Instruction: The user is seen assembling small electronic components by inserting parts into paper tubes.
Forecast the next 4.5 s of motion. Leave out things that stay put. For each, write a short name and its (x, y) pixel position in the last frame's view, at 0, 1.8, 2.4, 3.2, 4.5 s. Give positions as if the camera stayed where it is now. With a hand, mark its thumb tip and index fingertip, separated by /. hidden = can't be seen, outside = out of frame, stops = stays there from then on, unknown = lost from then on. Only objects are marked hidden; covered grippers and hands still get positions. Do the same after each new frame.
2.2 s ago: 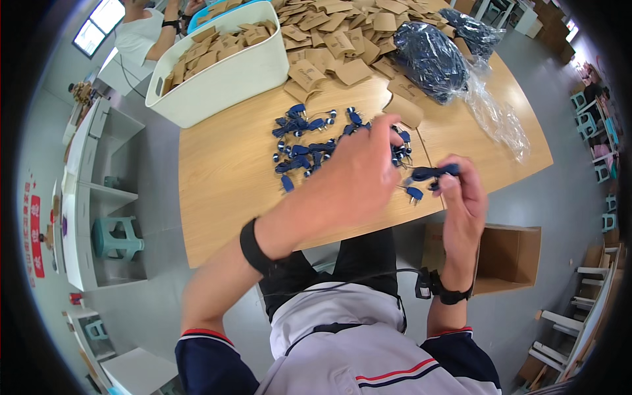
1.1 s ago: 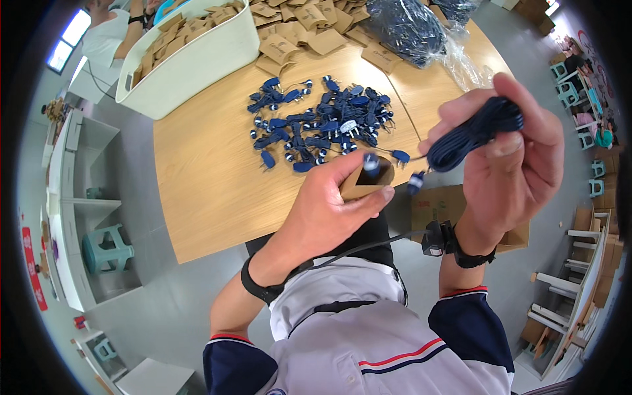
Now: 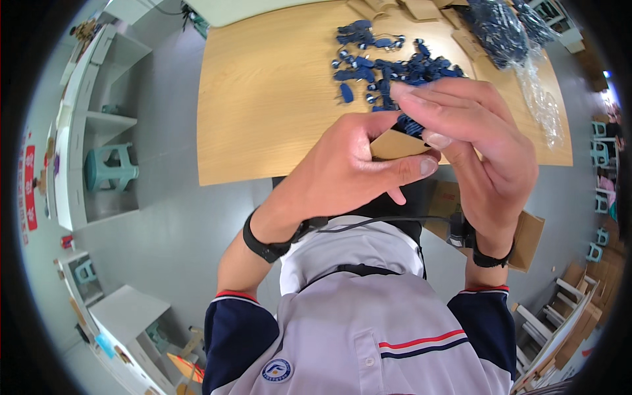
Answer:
brown cardboard sleeve: (397, 144) (316, 69) (399, 106) hidden hidden
left hand: (430, 164)/(423, 148) (229, 11)/outside (399, 131)/(373, 90) (375, 173)/(370, 156) (380, 171)/(377, 143)
right hand: (437, 130)/(413, 106) (541, 141)/(532, 81) (418, 147)/(418, 135) (397, 154)/(364, 122) (401, 145)/(393, 118)

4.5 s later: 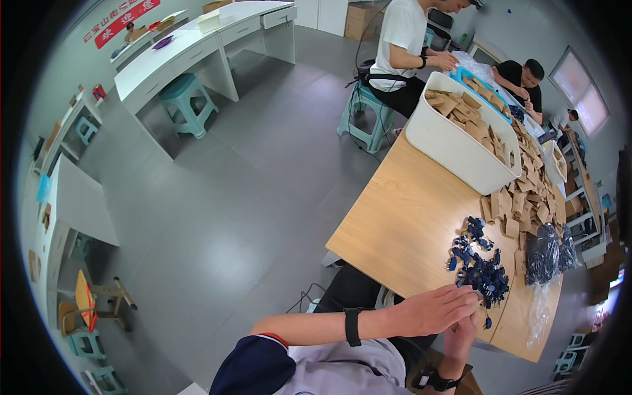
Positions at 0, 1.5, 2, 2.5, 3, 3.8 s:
brown cardboard sleeve: hidden (450, 273) (441, 334) (474, 313) (475, 241) hidden
left hand: (452, 317)/(467, 303) (448, 264)/(449, 264) (457, 322)/(457, 325) (450, 325)/(489, 287) (467, 262)/(481, 206) (463, 283)/(485, 262)
right hand: (461, 308)/(463, 290) (450, 285)/(457, 271) (429, 356)/(423, 310) (503, 306)/(461, 313) (460, 315)/(462, 302) (532, 310)/(528, 302)

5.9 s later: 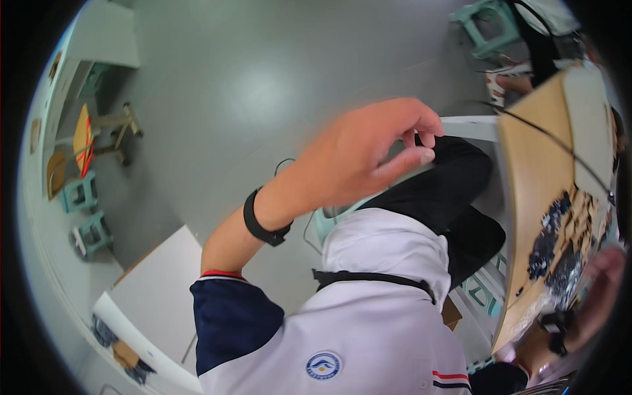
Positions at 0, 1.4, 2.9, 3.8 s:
left hand: (423, 160)/(432, 135) (507, 251)/(502, 245) (442, 269)/(449, 259) (431, 264)/(435, 254)
right hand: (606, 258)/(604, 244) (394, 177)/(399, 171) (464, 179)/(459, 180) (434, 231)/(441, 216)

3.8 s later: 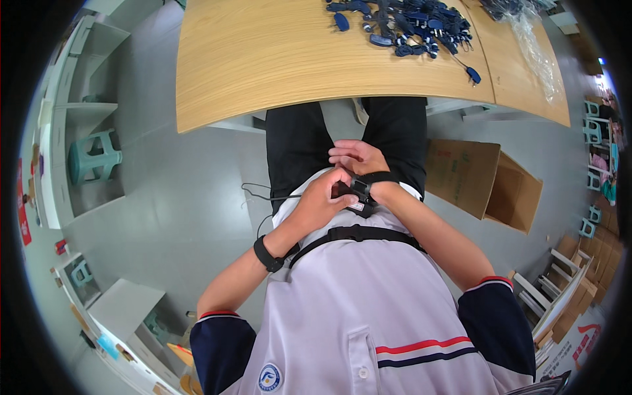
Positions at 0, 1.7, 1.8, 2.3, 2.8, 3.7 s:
left hand: (356, 197)/(347, 187) (346, 204)/(348, 187) (337, 189)/(335, 164) (250, 255)/(248, 246) (294, 296)/(292, 286) (288, 288)/(290, 281)
right hand: (338, 165)/(335, 145) (379, 174)/(361, 159) (387, 153)/(370, 140) (425, 252)/(424, 256) (418, 276)/(413, 279) (449, 269)/(449, 248)

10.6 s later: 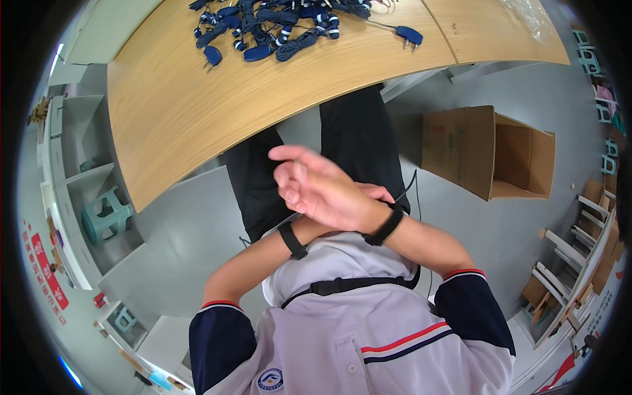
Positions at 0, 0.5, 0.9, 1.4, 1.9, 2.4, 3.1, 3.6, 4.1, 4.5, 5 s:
left hand: (388, 209)/(393, 205) (379, 211)/(389, 208) (370, 218)/(379, 213) (351, 221)/(360, 216) (366, 216)/(370, 204) (346, 213)/(355, 216) (355, 213)/(350, 211) (328, 221)/(325, 212) (326, 273)/(319, 277) (339, 275)/(333, 277) (353, 224)/(347, 223)
right hand: (288, 204)/(275, 168) (237, 223)/(233, 208) (223, 221)/(220, 220) (230, 258)/(229, 253) (235, 150)/(230, 170) (258, 295)/(267, 288) (263, 292)/(267, 287) (273, 276)/(277, 282) (264, 233)/(266, 240) (254, 248)/(259, 257) outside

